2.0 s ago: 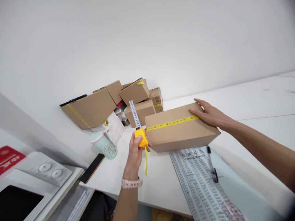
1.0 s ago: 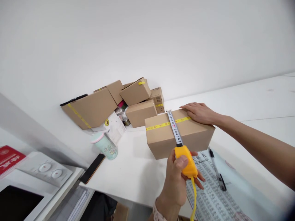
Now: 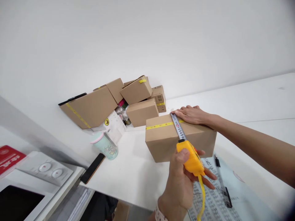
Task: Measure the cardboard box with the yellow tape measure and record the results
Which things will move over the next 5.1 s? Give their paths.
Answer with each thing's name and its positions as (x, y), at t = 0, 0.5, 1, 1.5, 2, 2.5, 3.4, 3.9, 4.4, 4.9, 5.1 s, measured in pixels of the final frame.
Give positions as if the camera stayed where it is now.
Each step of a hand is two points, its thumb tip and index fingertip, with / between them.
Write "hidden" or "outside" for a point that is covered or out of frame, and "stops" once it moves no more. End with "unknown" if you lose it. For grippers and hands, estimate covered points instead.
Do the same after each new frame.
yellow tape measure: (190, 158) (193, 157) (146, 164) (141, 144) (184, 214) (193, 207) (181, 122) (184, 116) stops
long cardboard box with yellow tape stripe: (180, 136) (180, 136) (178, 137) (184, 135) (203, 124) stops
black and clear pen: (223, 182) (223, 182) (223, 182) (223, 182) (223, 182) (223, 182) (255, 196) (290, 185) (269, 160) (252, 139) (245, 135)
pale blue printed report sheet: (224, 200) (224, 200) (224, 200) (224, 200) (224, 200) (224, 200) (224, 200) (234, 182) (239, 180) (229, 177) (226, 173)
left hand: (185, 149)/(196, 150) (189, 148)/(201, 150) (142, 161)/(144, 152) (139, 138)/(143, 136) outside/(186, 187) outside/(180, 187) (184, 128)/(182, 119) outside/(240, 197) outside/(239, 182) (256, 213)/(238, 176) (254, 210)/(238, 176)
right hand: (175, 112)/(171, 115) (173, 112)/(171, 114) (215, 125)/(200, 123) (194, 110)/(193, 118) (212, 106)/(194, 106) unknown

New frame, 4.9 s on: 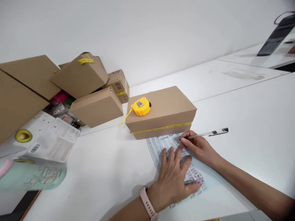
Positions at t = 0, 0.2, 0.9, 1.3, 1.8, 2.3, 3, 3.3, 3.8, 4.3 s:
black and clear pen: (205, 134) (202, 129) stops
right hand: (181, 136)/(182, 140) (182, 136)/(186, 139) (182, 138)/(187, 141) stops

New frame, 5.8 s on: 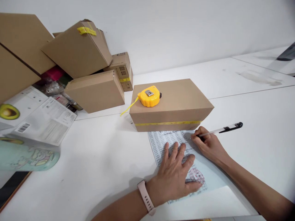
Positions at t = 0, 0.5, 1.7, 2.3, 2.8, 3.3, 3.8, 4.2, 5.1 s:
yellow tape measure: (150, 96) (150, 96) (150, 96) (150, 96) (144, 111) (187, 188) (87, 150) (85, 122) (102, 117)
black and clear pen: (219, 130) (218, 131) (197, 165) (199, 180) (195, 178) stops
pale blue printed report sheet: (188, 161) (188, 161) (184, 171) (178, 170) stops
left hand: (205, 188)/(194, 158) (205, 187)/(194, 157) outside/(196, 180) outside/(195, 198) (166, 131)/(139, 102) unknown
right hand: (192, 136)/(196, 140) (192, 135)/(196, 140) (206, 150)/(197, 147) (208, 162)/(197, 154) (207, 159)/(200, 155) unknown

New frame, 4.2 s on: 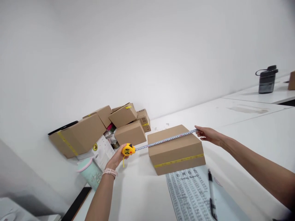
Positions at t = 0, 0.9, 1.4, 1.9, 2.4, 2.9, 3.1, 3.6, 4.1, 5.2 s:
yellow tape measure: (129, 150) (141, 143) (182, 175) (182, 168) (182, 169) (152, 175) (146, 161) (176, 180) (188, 190) (186, 195)
long cardboard box with yellow tape stripe: (176, 150) (176, 150) (176, 150) (176, 150) (176, 150) (175, 147) (176, 145) (174, 138) (174, 139) (174, 140)
left hand: (128, 143)/(132, 147) (141, 142)/(145, 140) (170, 164)/(186, 168) (174, 155)/(185, 162) (174, 158)/(184, 163) (152, 170)/(150, 165) (147, 155)/(146, 151) (177, 176)/(175, 166) (188, 185)/(186, 177) (186, 197)/(178, 177)
right hand: (192, 127)/(197, 132) (186, 123)/(192, 128) (167, 120)/(168, 125) (166, 127)/(167, 131) (165, 126)/(167, 129) (198, 132)/(191, 133) (185, 126)/(184, 128) (178, 120)/(179, 123) (179, 125)/(167, 122) (175, 126)/(169, 123)

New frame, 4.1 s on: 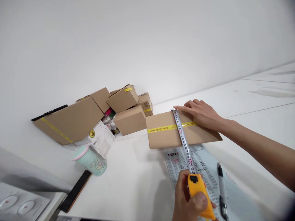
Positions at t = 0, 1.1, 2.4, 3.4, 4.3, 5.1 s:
yellow tape measure: (200, 195) (196, 200) outside (175, 153) stops
long cardboard box with yellow tape stripe: (182, 129) (182, 131) (172, 126) stops
black and clear pen: (222, 192) (222, 192) (222, 192) (261, 202) (229, 157) (225, 150)
pale blue printed report sheet: (210, 187) (210, 187) (210, 187) (210, 187) (200, 174) (201, 174)
left hand: (204, 195)/(196, 176) (200, 209)/(185, 173) outside/(199, 207) outside/(206, 182) (234, 217)/(213, 174) (223, 201)/(210, 171)
right hand: (190, 111)/(175, 108) (186, 113)/(177, 109) (249, 182)/(244, 190) (244, 179)/(232, 172) (197, 152)/(201, 154) (200, 154)/(208, 159)

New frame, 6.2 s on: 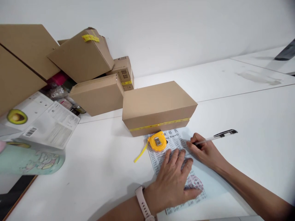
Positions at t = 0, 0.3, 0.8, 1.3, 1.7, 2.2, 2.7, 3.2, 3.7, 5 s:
black and clear pen: (214, 138) (214, 138) (213, 137) (213, 138) (213, 136) (214, 137) (213, 136) (214, 136) (213, 136) (200, 158)
right hand: (186, 142)/(193, 147) (186, 142)/(192, 147) (186, 142)/(193, 147) (186, 141)/(193, 146) (186, 142)/(193, 147) (187, 141)/(194, 146) (186, 142)/(195, 147) (187, 142)/(195, 147) (187, 142)/(195, 146) (208, 138)/(197, 135)

